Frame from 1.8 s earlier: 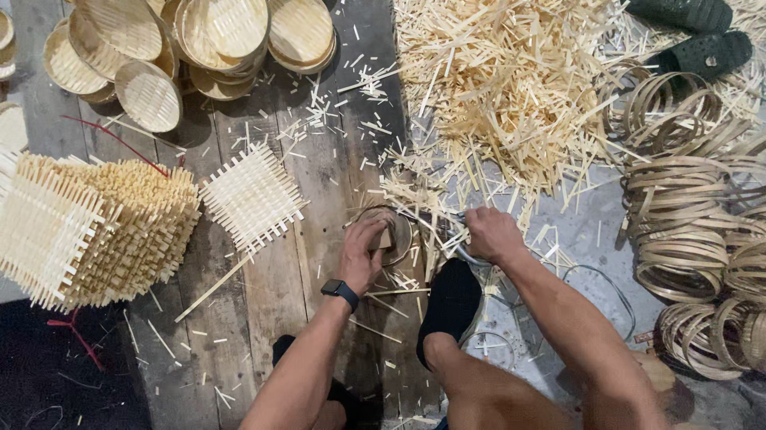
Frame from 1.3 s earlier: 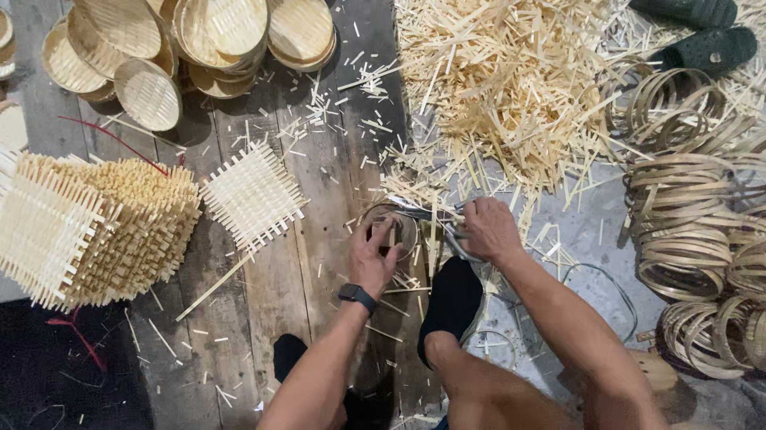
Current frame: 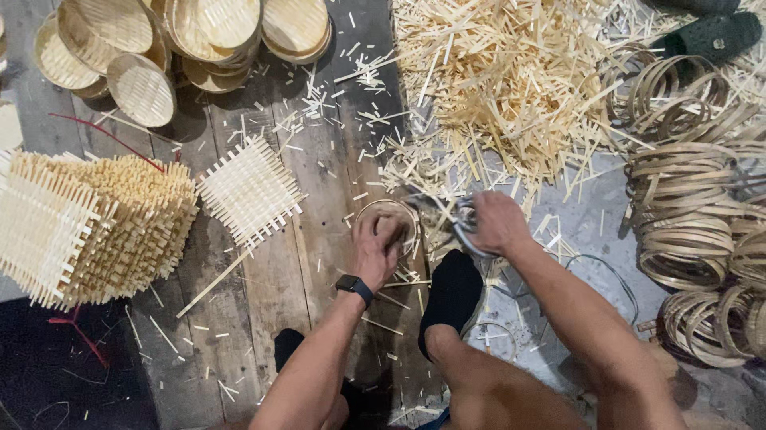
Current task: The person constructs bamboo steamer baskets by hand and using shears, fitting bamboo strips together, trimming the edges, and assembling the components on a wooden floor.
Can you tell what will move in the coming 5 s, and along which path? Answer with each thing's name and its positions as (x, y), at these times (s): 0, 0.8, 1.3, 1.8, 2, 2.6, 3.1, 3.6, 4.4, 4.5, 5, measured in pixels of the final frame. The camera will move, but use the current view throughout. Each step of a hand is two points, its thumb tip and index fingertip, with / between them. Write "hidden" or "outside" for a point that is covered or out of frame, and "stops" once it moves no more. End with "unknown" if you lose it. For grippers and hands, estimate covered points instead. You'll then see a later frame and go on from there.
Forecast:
large metal shears: (452, 217) (500, 193) stops
round wooden mold with block handle: (387, 229) (403, 249) (389, 231) (396, 231) (410, 236) (411, 237) (421, 243) (415, 241) (389, 228) (390, 229) hidden
round woven bamboo basket: (385, 228) (405, 228) (390, 234) (389, 232) (391, 230) (393, 232) (379, 238) (199, 28) stops
woven bamboo mat: (250, 192) (250, 192) (250, 192) (250, 192) (250, 192) (250, 192) (250, 192) (250, 192) (267, 190) (278, 190) (383, 227)
left hand: (394, 245)/(399, 216) (385, 224)/(388, 215) (361, 228)/(366, 230) (370, 241)/(369, 236) (384, 230)/(380, 223) (391, 215)/(394, 209) (368, 208)/(373, 213) (341, 184)/(358, 196) (270, 207)/(232, 219) (263, 207)/(238, 214) (354, 235)/(345, 228)
right hand: (453, 228)/(480, 209) (423, 235)/(424, 219) (414, 242)/(414, 248) (421, 235)/(421, 249) (406, 245)/(424, 234) (404, 245)/(412, 234) (425, 243)/(423, 243) (429, 241)/(421, 240) (420, 238)/(419, 250) (420, 240)/(417, 249) (418, 225)/(418, 225)

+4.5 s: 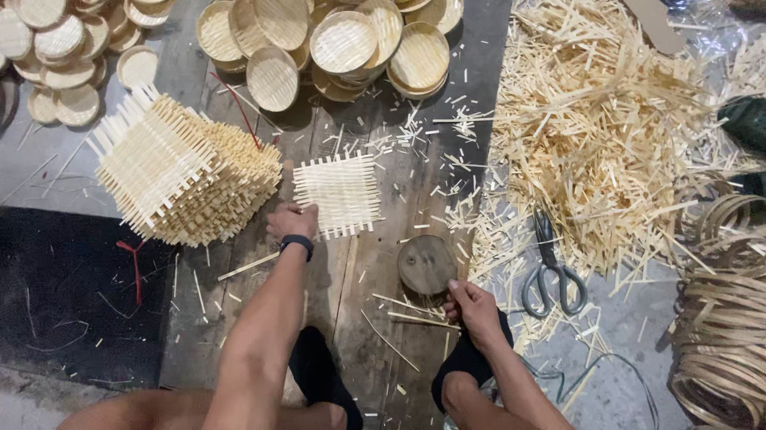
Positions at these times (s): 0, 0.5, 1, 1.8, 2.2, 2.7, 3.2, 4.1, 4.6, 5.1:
woven bamboo mat: (337, 195) (427, 260) (421, 260) (416, 253) (408, 247) (428, 260) stops
bunch of bamboo rings: (722, 382) (722, 382) (722, 382) (722, 382) (722, 382) (707, 381) (624, 360) (570, 314) (572, 307) (566, 306)
left hand: (318, 206)/(292, 204) (392, 258)/(385, 249) (387, 260)/(379, 251) (402, 289)/(415, 270) (397, 284)/(403, 263) (434, 327)/(433, 293) (413, 371)/(414, 338) (530, 339)/(534, 307) (541, 325)/(543, 317) (525, 318)/(528, 306)
right hand: (453, 284)/(447, 292) (457, 270)/(455, 270) (446, 271)/(456, 275) (439, 269)/(447, 267) (563, 323)/(566, 321) (671, 347)/(679, 349) (548, 347)/(571, 356) (597, 305)/(584, 312) (588, 328)/(573, 315) (577, 333)/(565, 332)

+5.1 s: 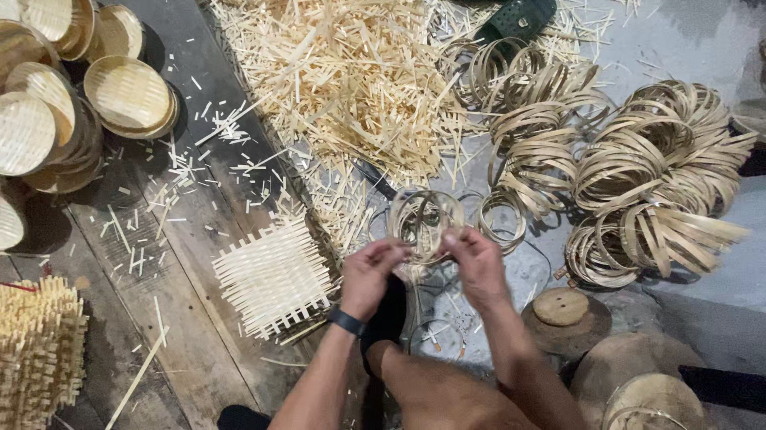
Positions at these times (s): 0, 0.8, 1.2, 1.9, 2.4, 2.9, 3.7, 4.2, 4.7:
single bamboo ring: hidden (367, 300) (365, 318) (336, 291) (305, 290) (305, 293) (294, 263) (302, 259) (298, 257)
left hand: (404, 256)/(404, 243) (323, 257)/(340, 272) (299, 250)/(329, 287) (281, 254)/(297, 267) (261, 250)/(265, 269) (260, 252)/(264, 274) (246, 267)/(256, 268) (272, 270)/(265, 266) (269, 267)/(260, 263)
right hand: (446, 240)/(440, 243) (360, 260)/(352, 248) (330, 289)/(324, 280) (332, 240)/(343, 262) (301, 231)/(335, 255) (302, 237)/(328, 252) (321, 244)/(322, 237) (326, 239)/(329, 230) (319, 237)/(322, 227)

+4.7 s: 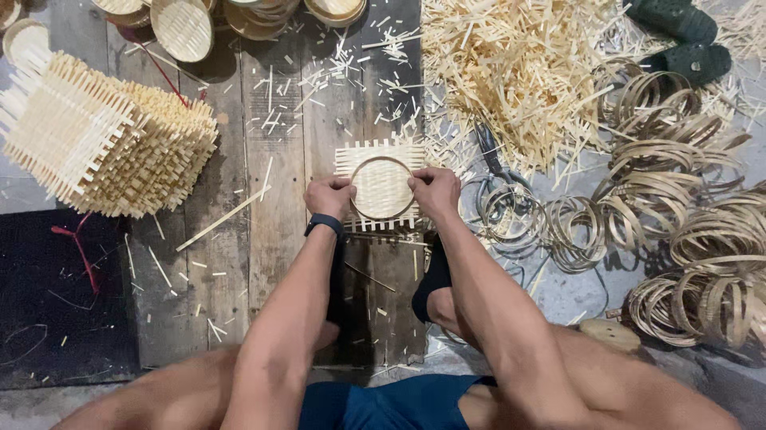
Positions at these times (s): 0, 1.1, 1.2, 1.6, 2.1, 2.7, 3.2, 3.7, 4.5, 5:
round wooden mold with block handle: hidden hidden hidden hidden hidden hidden (388, 172) (366, 196) (371, 187) (389, 188)
woven bamboo mat: (382, 185) (382, 185) (388, 182) (392, 181) (388, 185) (383, 184) (395, 162) (387, 191) (384, 174) (394, 174)
bunch of bamboo rings: (510, 216) (510, 216) (510, 216) (510, 216) (510, 216) (510, 216) (510, 216) (510, 205) (592, 162) (592, 162)
single bamboo ring: (382, 188) (386, 194) (390, 193) (394, 196) (390, 201) (385, 197) (387, 169) (367, 196) (371, 187) (389, 188)
left hand: (355, 184)/(349, 177) (359, 185)/(354, 178) (377, 170)/(376, 159) (391, 160)/(391, 157) (386, 165)/(383, 165) (369, 158)/(368, 174) (379, 170)/(376, 154) (369, 217)/(365, 189) (380, 205)/(389, 179) (383, 214)/(395, 177)
right hand: (409, 178)/(414, 172) (409, 186)/(420, 179) (397, 200)/(400, 212) (385, 215)/(382, 233) (402, 170)/(410, 182) (397, 163)/(404, 177) (541, 208)/(556, 196) (499, 234)/(498, 226) (490, 212)/(505, 200) (490, 229)/(484, 220)

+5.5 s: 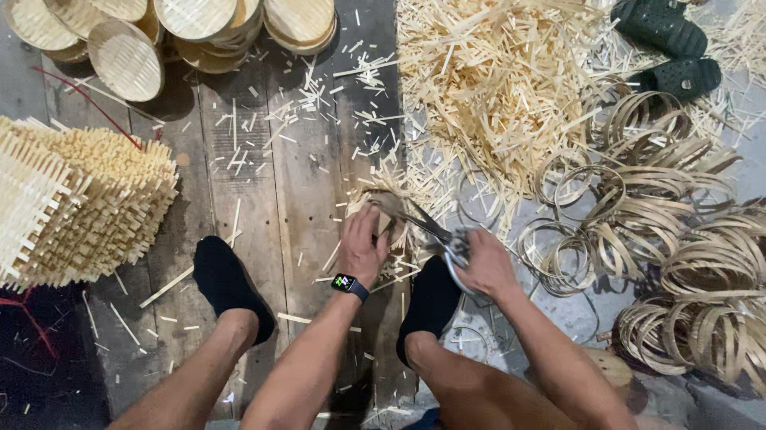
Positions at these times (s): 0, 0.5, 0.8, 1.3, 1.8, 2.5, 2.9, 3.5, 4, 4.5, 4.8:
large metal shears: (438, 233) (434, 222) (444, 222) (440, 220) (435, 218) (444, 224) (444, 223) (434, 223) (432, 223) (424, 219) (439, 219)
round wooden mold with block handle: (383, 219) (384, 225) (382, 223) (381, 225) (385, 227) (382, 230) (379, 228) (377, 231) (380, 233) stops
woven bamboo mat: (383, 215) (382, 220) (380, 219) (378, 222) (381, 224) (381, 227) (379, 227) (377, 229) stops
single bamboo ring: (383, 217) (381, 222) (381, 222) (381, 224) (382, 226) (381, 227) (379, 227) (377, 229) stops
left hand: (380, 234)/(370, 207) (380, 232)/(381, 207) (375, 234)/(384, 210) (391, 232)/(387, 212) (383, 239)/(379, 208) (382, 244)/(391, 216) (380, 247)/(396, 222) (394, 246)/(396, 223) (382, 251)/(378, 218) (375, 252)/(389, 221) (366, 250)/(389, 228)
right hand: (447, 259)/(467, 236) (447, 238)/(467, 226) (455, 232)/(470, 223) (452, 235)/(474, 222) (450, 234)/(472, 221) (457, 233)/(470, 221) (459, 231)/(470, 219) (447, 231)/(464, 218) (448, 236)/(467, 219) (448, 234)/(463, 219) (460, 228)/(472, 219)

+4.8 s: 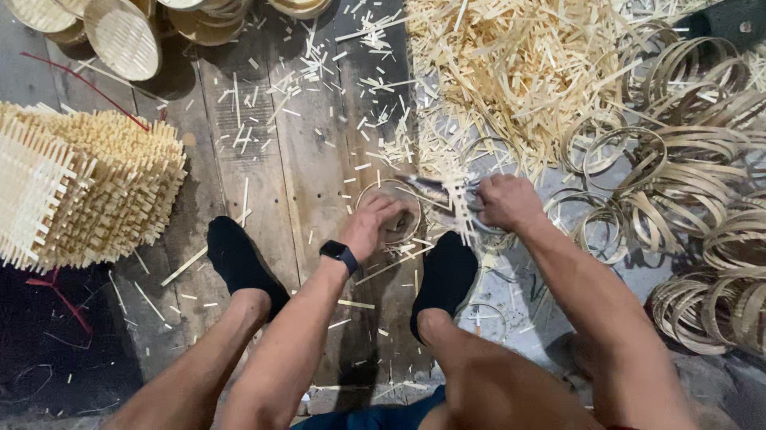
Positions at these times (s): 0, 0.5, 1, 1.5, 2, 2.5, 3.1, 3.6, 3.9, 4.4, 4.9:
large metal shears: (455, 192) (504, 183) stops
round wooden mold with block handle: (391, 214) (388, 214) (399, 225) (394, 213) (389, 210) (388, 220) (429, 230) (434, 224) (409, 222) (399, 205) (394, 206)
woven bamboo mat: (390, 210) (387, 212) (399, 219) (395, 216) (387, 211) (382, 218) (348, 221) (196, 33) outside stops
single bamboo ring: (390, 210) (387, 212) (399, 219) (395, 216) (387, 211) (382, 218) (348, 221) (196, 33) outside stops
woven bamboo mat: (26, 193) (26, 193) (26, 193) (26, 193) (26, 193) (26, 193) (26, 193) (26, 193) (26, 193) outside outside
left hand: (380, 226)/(403, 204) (382, 203)/(366, 183) (383, 195)/(381, 192) (372, 189)/(373, 193) (366, 212)/(369, 212) (361, 205)/(373, 203) (324, 201)/(339, 200) (247, 132)/(262, 124) (381, 203)/(383, 210) (166, 172)/(110, 155) (40, 153)/(53, 154)
right hand: (479, 202)/(491, 192) (494, 210)/(531, 189) (414, 207)/(417, 206) (415, 213)/(415, 218) (414, 219)/(417, 224) (386, 223)/(402, 216) (449, 220)/(440, 231) (453, 213)/(442, 224) (438, 214)/(418, 217) (409, 211)/(408, 206) (430, 196)/(437, 185)

